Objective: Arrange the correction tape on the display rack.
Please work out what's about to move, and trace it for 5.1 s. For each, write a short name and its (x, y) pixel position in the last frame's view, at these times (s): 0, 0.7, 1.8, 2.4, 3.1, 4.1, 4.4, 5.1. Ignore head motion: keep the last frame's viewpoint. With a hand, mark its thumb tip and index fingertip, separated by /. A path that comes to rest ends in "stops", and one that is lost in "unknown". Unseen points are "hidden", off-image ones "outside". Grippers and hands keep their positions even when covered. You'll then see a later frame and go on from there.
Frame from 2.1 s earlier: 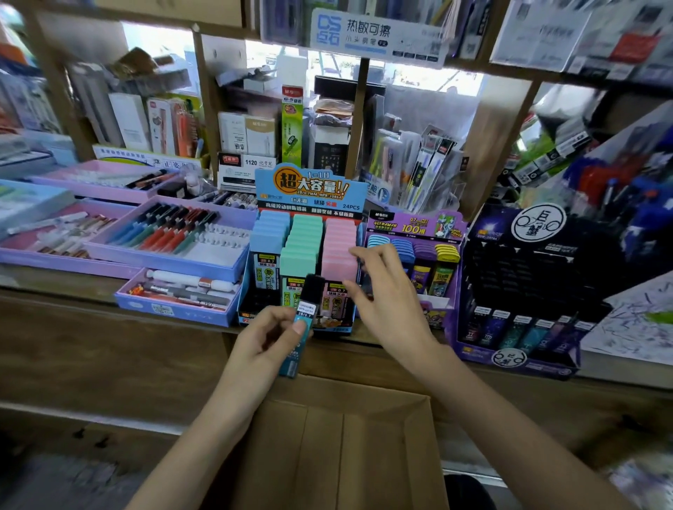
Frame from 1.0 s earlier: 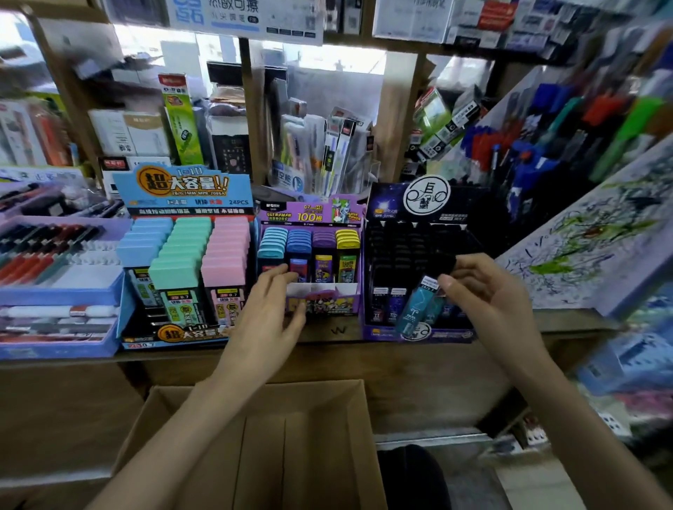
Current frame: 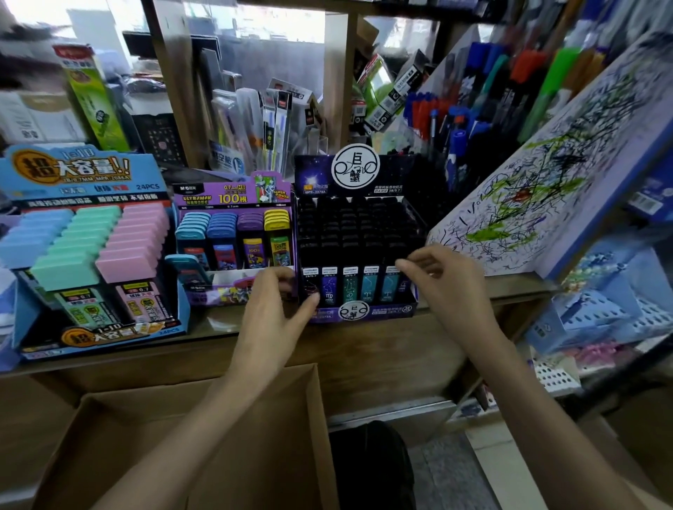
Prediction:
left hand: (318, 294)/(296, 269) (350, 236)/(302, 208) (328, 210)/(307, 191) (331, 198)/(310, 177) (324, 257)/(301, 214) (341, 252)/(292, 209) (345, 245)/(302, 206) (320, 203)/(305, 190)
right hand: (402, 258)/(407, 253) (405, 202)/(401, 190) (385, 207)/(392, 186) (380, 199)/(380, 189) (372, 245)/(372, 206) (385, 232)/(403, 209) (379, 230)/(397, 207) (396, 187)/(393, 189)

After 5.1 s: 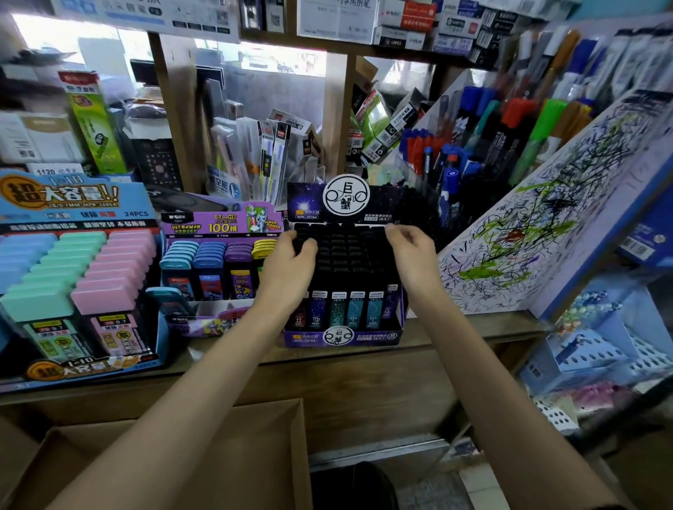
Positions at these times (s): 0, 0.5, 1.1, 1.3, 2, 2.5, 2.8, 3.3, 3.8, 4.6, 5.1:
left hand: (311, 235)/(297, 221) (323, 230)/(304, 212) (287, 296)/(274, 262) (296, 319)/(276, 291) (300, 319)/(287, 290) (195, 359)/(190, 338) (193, 331)/(182, 289) (189, 338)/(179, 294) (194, 348)/(187, 303) (191, 355)/(189, 313) (185, 382)/(192, 342)
right hand: (389, 222)/(386, 223) (377, 223)/(366, 234) (357, 247)/(352, 227) (405, 304)/(407, 295) (375, 329)/(394, 296) (252, 347)/(249, 324) (221, 321)/(218, 313) (242, 295)/(233, 266) (250, 302)/(241, 278) (257, 309)/(248, 288) (179, 285)/(185, 277)

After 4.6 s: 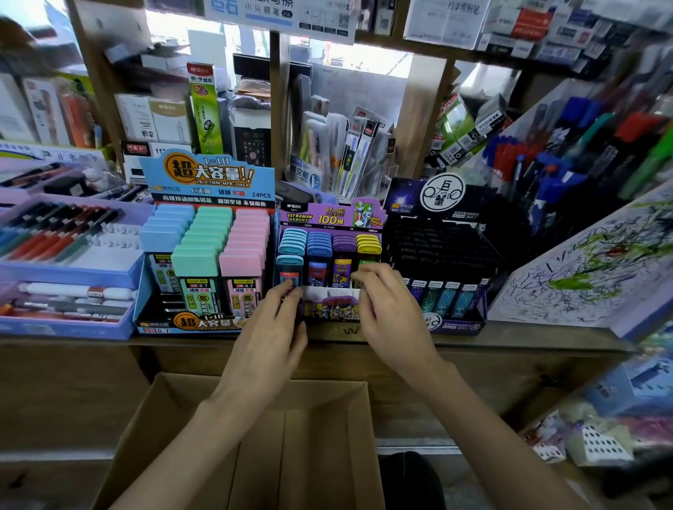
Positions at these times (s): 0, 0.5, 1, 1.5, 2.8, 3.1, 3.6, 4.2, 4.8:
left hand: (302, 325)/(300, 288) (292, 348)/(299, 314) (291, 338)/(297, 301) (303, 323)/(302, 285) (189, 314)/(176, 285) (204, 300)/(201, 272) (186, 272)/(190, 241) (166, 226)/(158, 204) (177, 220)/(172, 200)
right hand: (362, 291)/(353, 272) (296, 261)/(297, 255) (293, 255)/(308, 267) (348, 271)/(353, 237) (260, 333)/(262, 294) (237, 306)/(264, 263) (224, 251)/(258, 222) (227, 223)/(241, 217) (218, 225)/(233, 214)

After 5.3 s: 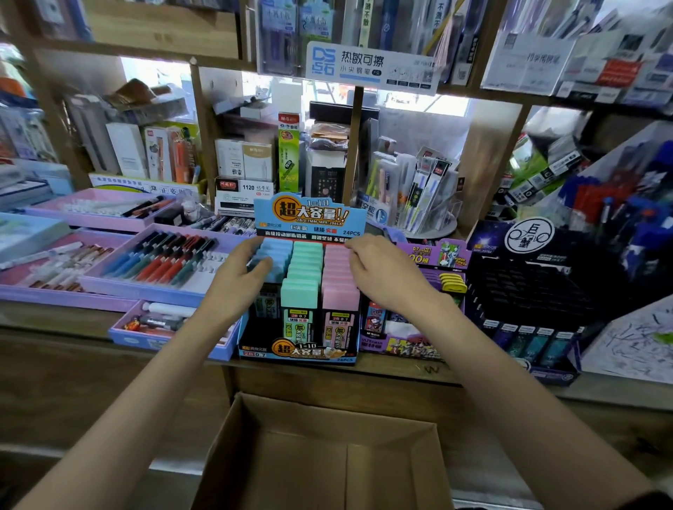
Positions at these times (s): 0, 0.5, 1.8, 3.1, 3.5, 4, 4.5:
blue display box of pastel packs: (304, 282) (304, 282) (304, 281) (306, 271) stops
left hand: (269, 255)/(263, 232) (263, 277)/(256, 248) (275, 280)/(273, 254) (308, 347)/(304, 331) (310, 343)/(306, 326) (348, 344)/(335, 329) (349, 347)/(343, 333)
right hand: (354, 251)/(352, 255) (343, 279)/(346, 266) (333, 312)/(350, 274) (410, 348)/(410, 343) (410, 347)/(409, 345) (493, 372)/(489, 353) (466, 363)/(467, 351)

